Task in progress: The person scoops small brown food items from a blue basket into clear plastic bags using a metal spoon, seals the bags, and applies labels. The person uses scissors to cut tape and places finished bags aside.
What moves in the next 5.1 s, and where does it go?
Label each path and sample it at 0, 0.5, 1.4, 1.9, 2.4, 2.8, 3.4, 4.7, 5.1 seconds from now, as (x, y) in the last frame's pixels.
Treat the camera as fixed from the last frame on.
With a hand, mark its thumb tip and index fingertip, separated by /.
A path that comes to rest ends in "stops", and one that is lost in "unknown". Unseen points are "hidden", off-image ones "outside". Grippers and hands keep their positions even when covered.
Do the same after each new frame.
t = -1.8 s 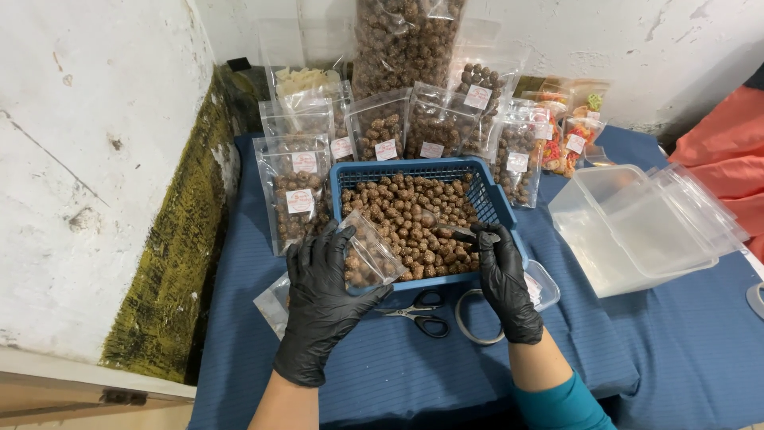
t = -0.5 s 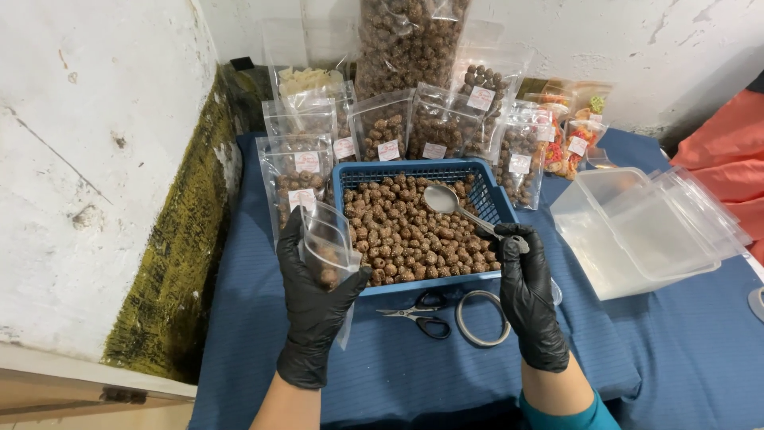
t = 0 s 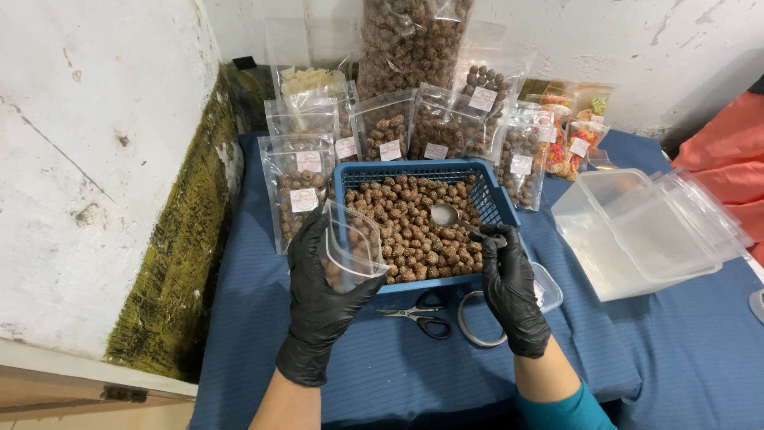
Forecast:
metal spoon: (468, 227) (450, 232) (437, 238) (461, 239) (439, 239) (449, 230) (459, 226) (442, 230) (414, 253)
left hand: (387, 271)/(319, 210) (391, 280)/(343, 216) (397, 275)/(346, 215) (394, 274)/(344, 213) (389, 274)/(338, 214) (393, 275)/(343, 215) (381, 277)/(339, 215) (384, 274)/(343, 214) (386, 274)/(348, 218)
right hand: (489, 235)/(482, 224) (479, 237)/(469, 232) (483, 256)/(473, 243) (495, 238)/(482, 233) (470, 244)/(460, 237) (483, 241)/(478, 230) (492, 250)/(481, 241) (475, 252)/(465, 245) (458, 282)/(447, 274)

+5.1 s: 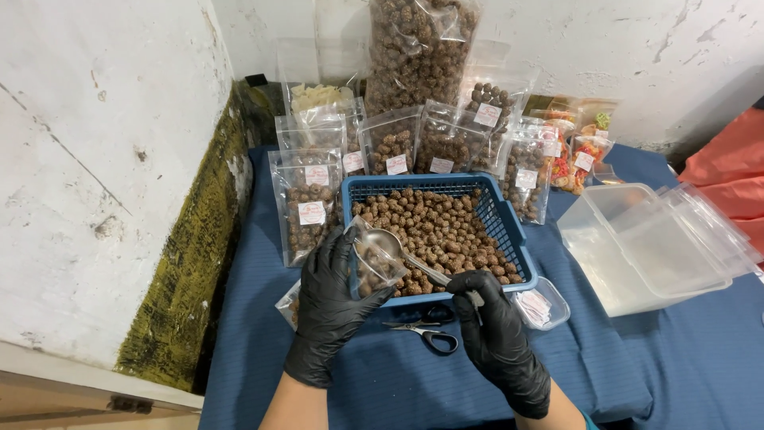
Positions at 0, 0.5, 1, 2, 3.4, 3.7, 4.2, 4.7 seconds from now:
metal spoon: (420, 265) (455, 249) (464, 273) (462, 271) (474, 245) (474, 244) (445, 268) (466, 239)
clear zip bag of brown snacks: (364, 266) (335, 277) (377, 333) (356, 288) (364, 282) (364, 281) (368, 280) (359, 279)
left hand: (392, 286)/(355, 230) (368, 291)/(269, 257) (428, 357)/(333, 301) (395, 311)/(326, 253) (395, 312)/(357, 247) (395, 312)/(356, 247) (398, 311)/(360, 249) (386, 310)/(348, 246)
right hand: (463, 295)/(452, 287) (477, 274)/(466, 260) (407, 366)/(400, 342) (470, 302)/(475, 265) (511, 241)/(499, 241) (514, 240)/(503, 239) (486, 266)/(471, 261) (491, 248)/(476, 241)

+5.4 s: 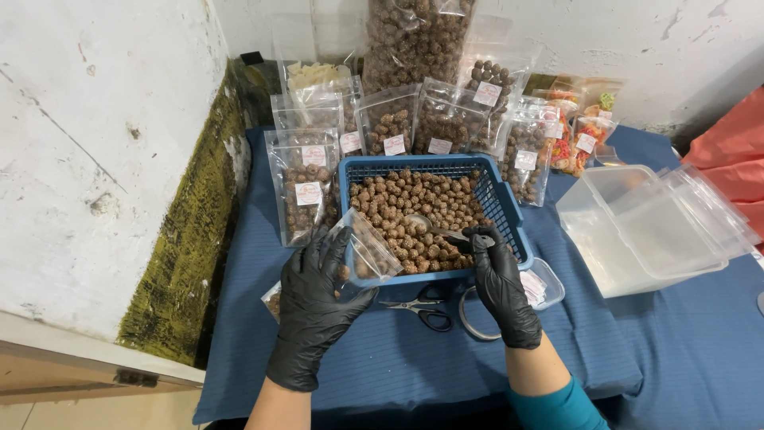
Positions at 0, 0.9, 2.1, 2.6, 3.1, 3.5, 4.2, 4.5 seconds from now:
metal spoon: (446, 233) (421, 248) (441, 233) (418, 248) (433, 261) (421, 258) (447, 240) (422, 250)
clear zip bag of brown snacks: (353, 259) (355, 260) (350, 260) (348, 261) (329, 262) (328, 261) (341, 263) (346, 262)
left hand: (381, 288)/(343, 226) (382, 283)/(342, 227) (369, 286)/(338, 228) (372, 284)/(338, 226) (357, 280)/(320, 223) (356, 282)/(319, 222) (370, 291)/(339, 225) (370, 285)/(340, 227)
right hand: (477, 233)/(465, 229) (465, 256)/(453, 249) (477, 243)/(465, 235) (469, 264)/(459, 253) (468, 257)/(450, 255) (458, 253)/(444, 248) (497, 243)/(485, 235) (469, 258)/(459, 250)

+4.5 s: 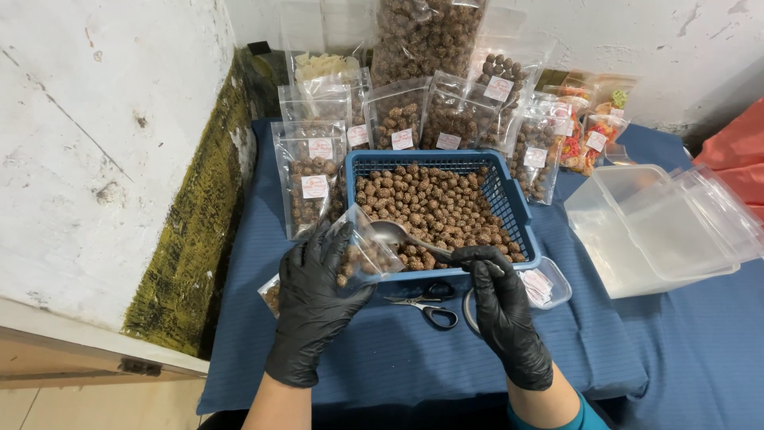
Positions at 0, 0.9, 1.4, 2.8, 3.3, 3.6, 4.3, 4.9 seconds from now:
metal spoon: (430, 247) (410, 249) (495, 227) (448, 227) (439, 234) (422, 250) (487, 242) (487, 242)
clear zip bag of brown snacks: (352, 257) (332, 255) (341, 256) (348, 256) (350, 256) (351, 256) (375, 286) (390, 285)
left hand: (376, 280)/(347, 221) (360, 278)/(321, 218) (366, 276)/(330, 217) (369, 282)/(340, 228) (370, 278)/(341, 221) (371, 279)/(340, 221) (424, 311)/(338, 255) (363, 286)/(316, 226)
right hand: (478, 256)/(468, 248) (427, 277)/(423, 274) (531, 230)/(514, 228) (471, 240)/(459, 233) (483, 254)/(471, 242) (464, 274)/(450, 262) (407, 334)/(406, 286) (419, 291)/(407, 270)

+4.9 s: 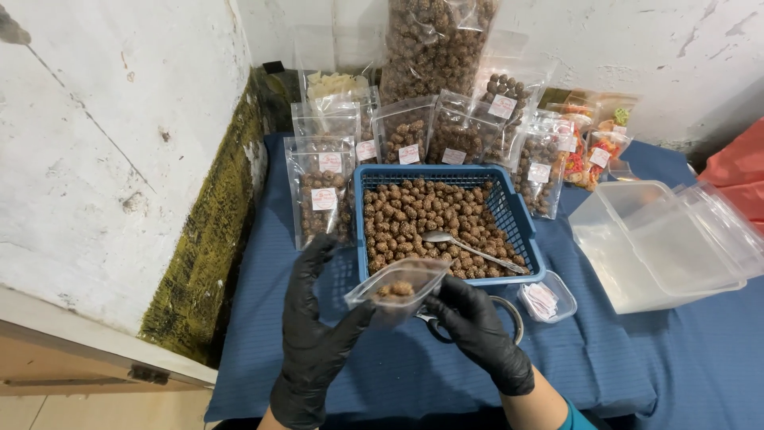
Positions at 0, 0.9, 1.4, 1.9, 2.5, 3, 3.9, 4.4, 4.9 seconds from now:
clear zip bag of brown snacks: (396, 295) (437, 259) (439, 267) (408, 302) (422, 289) (419, 294) (413, 306) (417, 309) (420, 305)
left hand: (370, 295)/(327, 236) (427, 315)/(423, 285) (427, 316)/(423, 284) (352, 301)/(332, 258) (413, 314)/(396, 266) (415, 309)/(410, 295) (412, 307)/(406, 279) (419, 307)/(413, 289) (406, 297)/(406, 260)
right hand: (425, 301)/(413, 281) (441, 313)/(434, 283) (446, 307)/(444, 272) (414, 326)/(421, 276) (434, 315)/(431, 277) (433, 316)/(434, 284) (446, 306)/(450, 280) (433, 322)/(442, 289) (461, 317)/(459, 295)

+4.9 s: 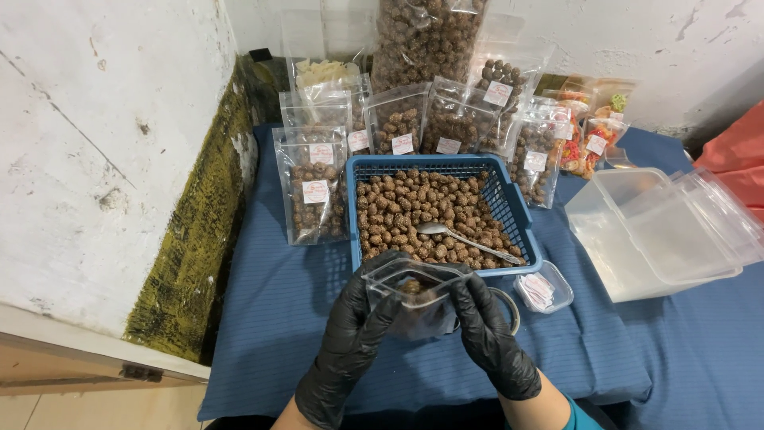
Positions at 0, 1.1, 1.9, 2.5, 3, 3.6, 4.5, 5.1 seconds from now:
clear zip bag of brown snacks: (415, 299) (423, 298) (420, 272) (411, 254) (396, 296) (416, 309) (415, 307) (422, 313)
left hand: (400, 291)/(400, 253) (429, 309)/(427, 285) (419, 298)/(421, 278) (408, 294)/(406, 264) (396, 286)/(390, 263) (416, 307)/(412, 298) (399, 302)/(393, 292) (414, 321)/(410, 302)
right hand: (458, 309)/(455, 287) (444, 287)/(445, 266) (429, 299)/(425, 264) (423, 308)/(421, 278) (424, 298)/(431, 255) (430, 306)/(433, 303) (440, 298)/(440, 292) (437, 320)/(435, 307)

